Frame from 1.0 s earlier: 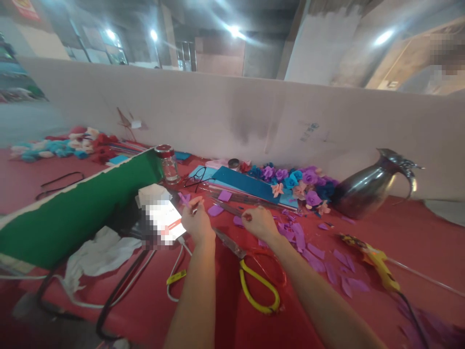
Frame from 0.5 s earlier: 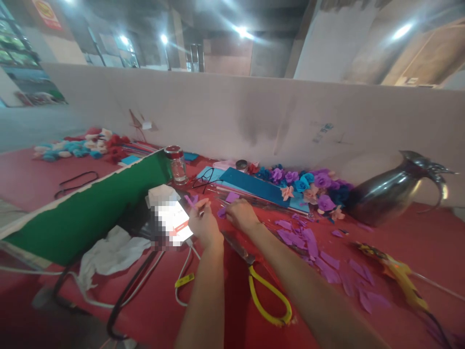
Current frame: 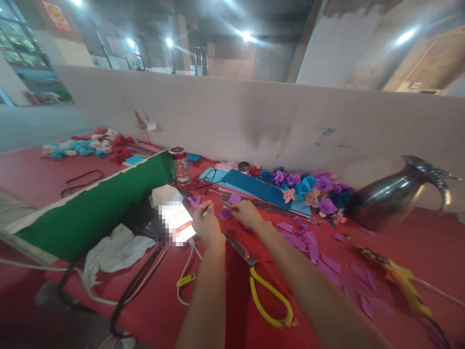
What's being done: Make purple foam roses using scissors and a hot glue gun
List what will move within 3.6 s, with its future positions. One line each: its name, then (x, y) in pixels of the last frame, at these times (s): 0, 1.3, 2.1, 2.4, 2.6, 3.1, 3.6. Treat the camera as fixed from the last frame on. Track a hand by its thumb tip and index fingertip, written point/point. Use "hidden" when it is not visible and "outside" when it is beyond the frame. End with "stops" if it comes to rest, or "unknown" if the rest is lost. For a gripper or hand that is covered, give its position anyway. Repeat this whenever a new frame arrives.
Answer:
wire stem with purple foam bud: (192, 203) (196, 202) (212, 200) (212, 200) (213, 200) hidden hidden
purple foam petal: hidden hidden hidden (233, 201) (237, 198) (254, 213) (254, 222)
small stack of purple foam petals: hidden (222, 216) (224, 212) (251, 224) stops
left hand: (211, 207)/(210, 203) (216, 209)/(215, 204) (218, 216)/(219, 209) (216, 216)/(216, 209) (216, 216)/(216, 208) (255, 209)/(252, 210) (254, 212)/(250, 215)

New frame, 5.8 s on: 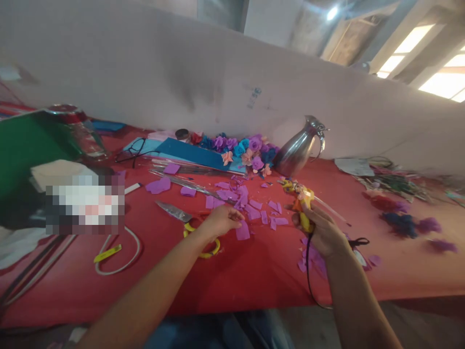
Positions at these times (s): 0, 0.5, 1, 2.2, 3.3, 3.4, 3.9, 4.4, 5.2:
yellow hot glue gun: (303, 201) (281, 240) (272, 238) (276, 235) (279, 235) (285, 229) (273, 194) stops
wire stem with purple foam bud: hidden hidden hidden hidden hidden hidden (204, 178) (202, 174) (221, 179)
purple foam petal: (243, 231) (241, 232) (240, 231) (241, 231) (241, 232) (242, 231) (221, 199) (228, 191) (235, 181)
left hand: (242, 226)/(244, 223) (237, 228)/(241, 224) (237, 230)/(240, 225) (235, 231)/(240, 225) (236, 232)/(240, 226) (236, 231)/(239, 226) (217, 200)/(216, 190) (211, 183)/(211, 185) (221, 191)/(219, 193)
right hand: (302, 207)/(297, 205) (278, 254)/(278, 247) (271, 249)/(273, 248) (276, 245)/(280, 246) (279, 246)/(283, 245) (282, 237)/(286, 238) (268, 191)/(270, 194) (231, 184)/(227, 187) (241, 178)/(237, 177)

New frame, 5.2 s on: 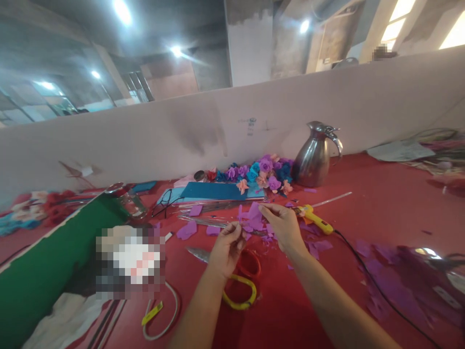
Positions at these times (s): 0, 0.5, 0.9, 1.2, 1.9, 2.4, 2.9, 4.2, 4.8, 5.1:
purple foam petal: (254, 211) (252, 214) (250, 215) (250, 216) (249, 218) (248, 218) (234, 213) stops
left hand: (243, 227)/(241, 228) (249, 230)/(243, 230) (249, 231)/(244, 228) (250, 230)/(245, 226) (248, 229)/(246, 228) (250, 233)/(247, 228) (237, 225)/(233, 224) stops
right hand: (260, 208)/(256, 207) (257, 211)/(252, 208) (255, 212)/(250, 210) (255, 212)/(250, 211) (253, 218)/(253, 206) (253, 217)/(254, 205) (237, 235)/(235, 228) (235, 237)/(232, 236) stops

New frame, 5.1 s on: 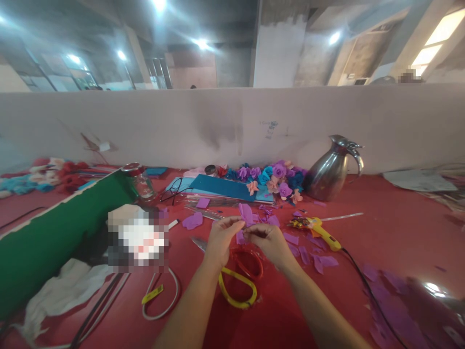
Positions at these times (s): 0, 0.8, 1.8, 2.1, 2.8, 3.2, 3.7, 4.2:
wire stem with purple foam bud: (246, 215) (246, 211) (255, 213) (253, 212) (253, 214) (254, 214) stops
left hand: (245, 223)/(243, 221) (247, 222)/(248, 222) (255, 225)/(257, 225) (256, 225)/(259, 223) (254, 225)/(257, 220) (254, 227)/(256, 221) (254, 227)/(256, 223) (249, 227)/(252, 223)
right hand: (246, 236)/(241, 234) (251, 232)/(249, 231) (258, 222)/(254, 224) (256, 222)/(252, 222) (254, 224)/(251, 222) (254, 224)/(252, 225) (255, 224)/(252, 227) (252, 225)/(251, 232)

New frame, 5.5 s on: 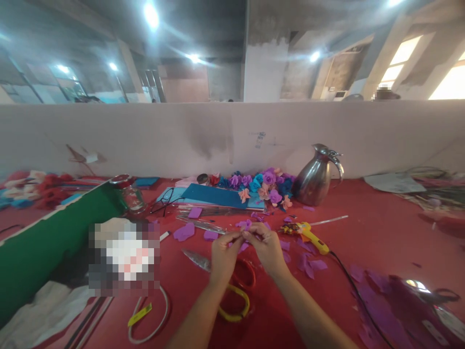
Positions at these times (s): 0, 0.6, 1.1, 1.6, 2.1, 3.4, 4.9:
wire stem with purple foam bud: (245, 227) (245, 228) (246, 229) (246, 229) (246, 231) (245, 232) (197, 210)
small stack of purple foam petals: (211, 235) (211, 235) (211, 235) (211, 235) (211, 235) (211, 235) (231, 249)
left hand: (246, 236)/(249, 234) (244, 238)/(248, 236) (244, 238)/(249, 234) (245, 238)/(247, 234) (243, 237)/(247, 235) (242, 237)/(247, 239) (208, 222)/(204, 220)
right hand: (244, 232)/(242, 235) (243, 234)/(244, 236) (243, 236)/(244, 237) (244, 236)/(241, 234) (243, 235)/(240, 232) (243, 237)/(245, 237) (237, 247)/(234, 248)

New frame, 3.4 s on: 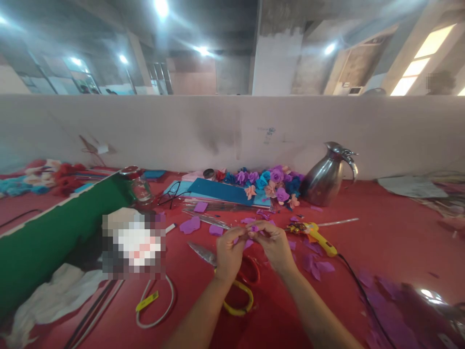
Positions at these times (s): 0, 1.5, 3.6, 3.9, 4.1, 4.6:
wire stem with purple foam bud: (251, 229) (204, 203) (198, 215) stops
small stack of purple foam petals: (216, 230) (235, 245) (209, 231) (211, 229) (207, 233) (228, 251)
left hand: (249, 233)/(254, 235) (214, 216)/(211, 215) (211, 236)/(212, 232) unknown
right hand: (250, 233)/(252, 233) (242, 243)/(239, 244) (226, 233)/(222, 232) (225, 230)/(223, 230) (225, 231)/(221, 232) (222, 227)/(223, 229)

